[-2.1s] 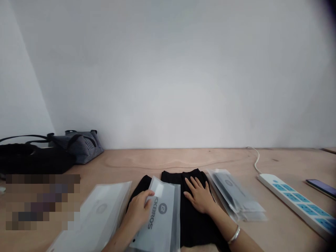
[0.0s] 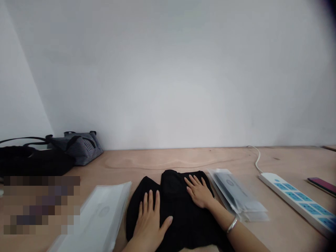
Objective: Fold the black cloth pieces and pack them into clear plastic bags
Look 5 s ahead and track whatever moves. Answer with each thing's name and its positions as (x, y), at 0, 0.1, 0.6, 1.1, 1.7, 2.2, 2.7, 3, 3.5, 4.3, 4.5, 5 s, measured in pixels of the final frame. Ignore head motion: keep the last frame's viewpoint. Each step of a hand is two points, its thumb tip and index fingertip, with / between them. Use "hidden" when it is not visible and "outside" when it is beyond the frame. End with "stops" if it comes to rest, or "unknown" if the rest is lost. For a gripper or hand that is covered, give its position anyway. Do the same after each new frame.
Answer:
frosted plastic zip bag: (237, 192) (237, 192) (237, 192) (237, 192) (237, 192) (237, 192) (237, 192) (237, 192) (239, 192) (164, 220) stops
black cloth balaclava: (181, 200) (182, 200) (177, 201) (176, 208) (177, 208) (182, 217) (178, 215) (177, 213) (190, 213) stops
left hand: (170, 215)/(161, 192) (176, 214)/(175, 192) (165, 199)/(154, 187) (167, 192)/(160, 180) (153, 177)/(152, 176) (146, 192)/(149, 190) (168, 211)/(168, 194) (170, 218)/(168, 198) (169, 218)/(167, 198) (169, 200)/(169, 190) (181, 217)/(175, 191) (175, 211)/(173, 192)
right hand: (187, 188)/(185, 179) (188, 188)/(185, 179) (189, 187)/(186, 179) (189, 188)/(185, 179) (200, 176)/(195, 175) (216, 205)/(202, 198) (181, 224)/(177, 196) (181, 218)/(177, 197) (222, 180)/(220, 173) (185, 209)/(177, 191) (185, 213)/(182, 195) (175, 182)/(175, 189)

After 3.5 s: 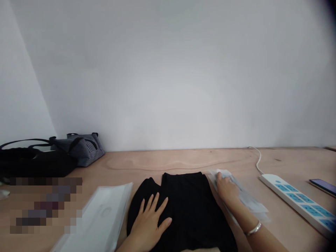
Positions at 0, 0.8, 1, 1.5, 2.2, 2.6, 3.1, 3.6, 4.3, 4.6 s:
frosted plastic zip bag: (239, 193) (164, 220) (165, 221) (163, 220) (162, 221) (163, 221) (163, 220) (164, 221) (108, 212) (99, 218)
black cloth balaclava: hidden (167, 219) (167, 220) (166, 219) (166, 220) (167, 221) (172, 218) (199, 194) (195, 193) (196, 193)
left hand: (170, 219)/(168, 198) (169, 201)/(170, 191) (182, 217)/(176, 192) (175, 211)/(173, 192) (175, 209)/(173, 193) (175, 209)/(173, 192) (170, 206)/(169, 189) (161, 211)/(163, 196) (108, 192)/(107, 186) (104, 197)/(100, 192)
right hand: (222, 180)/(220, 174) (185, 209)/(178, 192) (185, 213)/(182, 195) (176, 182)/(175, 190) (181, 230)/(183, 239) (184, 213)/(186, 218) (168, 203)/(168, 204) (201, 179)/(204, 175) (200, 188)/(198, 181) (202, 189)/(206, 180)

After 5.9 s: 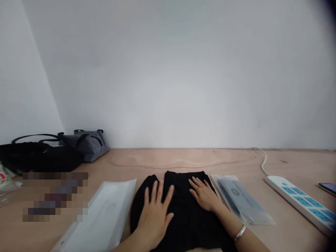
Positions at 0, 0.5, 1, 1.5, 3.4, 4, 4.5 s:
frosted plastic zip bag: (243, 200) (243, 200) (243, 200) (243, 200) (242, 198) (196, 177) (161, 214)
black cloth balaclava: (182, 202) (179, 205) (178, 208) (179, 208) (190, 210) stops
black cloth balaclava: hidden hidden hidden hidden hidden (196, 176) (163, 214)
left hand: (172, 212)/(172, 188) (165, 196)/(156, 179) (167, 192)/(160, 179) (157, 176)/(154, 176) unknown
right hand: (190, 190)/(188, 180) (191, 190)/(188, 180) (191, 191)/(189, 181) (202, 179)/(196, 178) (222, 187)/(221, 181) (201, 183)/(189, 172) (186, 214)/(172, 202)

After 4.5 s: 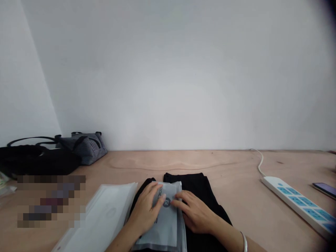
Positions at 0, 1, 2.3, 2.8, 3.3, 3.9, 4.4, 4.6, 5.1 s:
frosted plastic zip bag: (161, 216) (164, 218) (163, 220) (164, 220) (164, 220) (165, 220) (165, 219) (166, 219) (143, 219)
black cloth balaclava: (163, 216) (167, 217) (165, 220) (167, 220) (172, 216) (197, 194) (199, 191) stops
left hand: (163, 195)/(164, 186) (178, 210)/(174, 191) (175, 208)/(174, 193) (175, 208)/(174, 192) (172, 204)/(170, 188) (171, 206)/(165, 192) (158, 207)/(158, 192) (150, 204)/(157, 194) unknown
right hand: (185, 216)/(171, 204) (183, 190)/(183, 194) (178, 210)/(179, 219) (186, 233)/(191, 248) (170, 198)/(175, 206) (195, 186)/(193, 186) (190, 191)/(191, 179) (188, 195)/(189, 182) unknown

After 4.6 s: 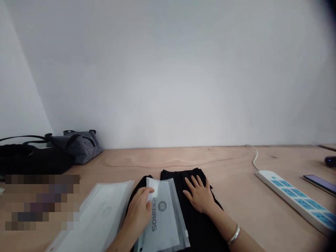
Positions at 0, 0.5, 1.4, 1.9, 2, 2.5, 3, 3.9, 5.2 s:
frosted plastic zip bag: (163, 216) (141, 216) (95, 217) stops
black cloth balaclava: (195, 187) (195, 186) (194, 186) (187, 187) (181, 188) (180, 191) (183, 195) (175, 206) (175, 211)

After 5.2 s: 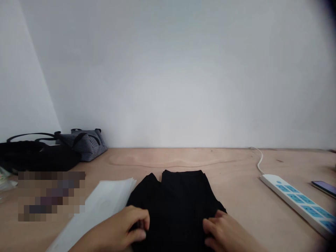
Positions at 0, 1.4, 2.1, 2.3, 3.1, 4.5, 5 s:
black cloth balaclava: (176, 211) (178, 211) (170, 164) (170, 163) (171, 186) (172, 215) (171, 215)
stack of black cloth pieces: hidden (179, 218) (170, 167) (170, 165) (173, 162) stops
left hand: (143, 227)/(148, 229) (152, 239)/(166, 216) (158, 179)/(160, 167) (158, 174)/(157, 164) (156, 205)/(160, 205) (162, 225)/(166, 201) outside
right hand: (207, 232)/(208, 234) (199, 241)/(188, 220) (180, 176)/(177, 169) (179, 174)/(178, 167) (190, 208)/(189, 208) (184, 216)/(180, 197) outside/(197, 246)

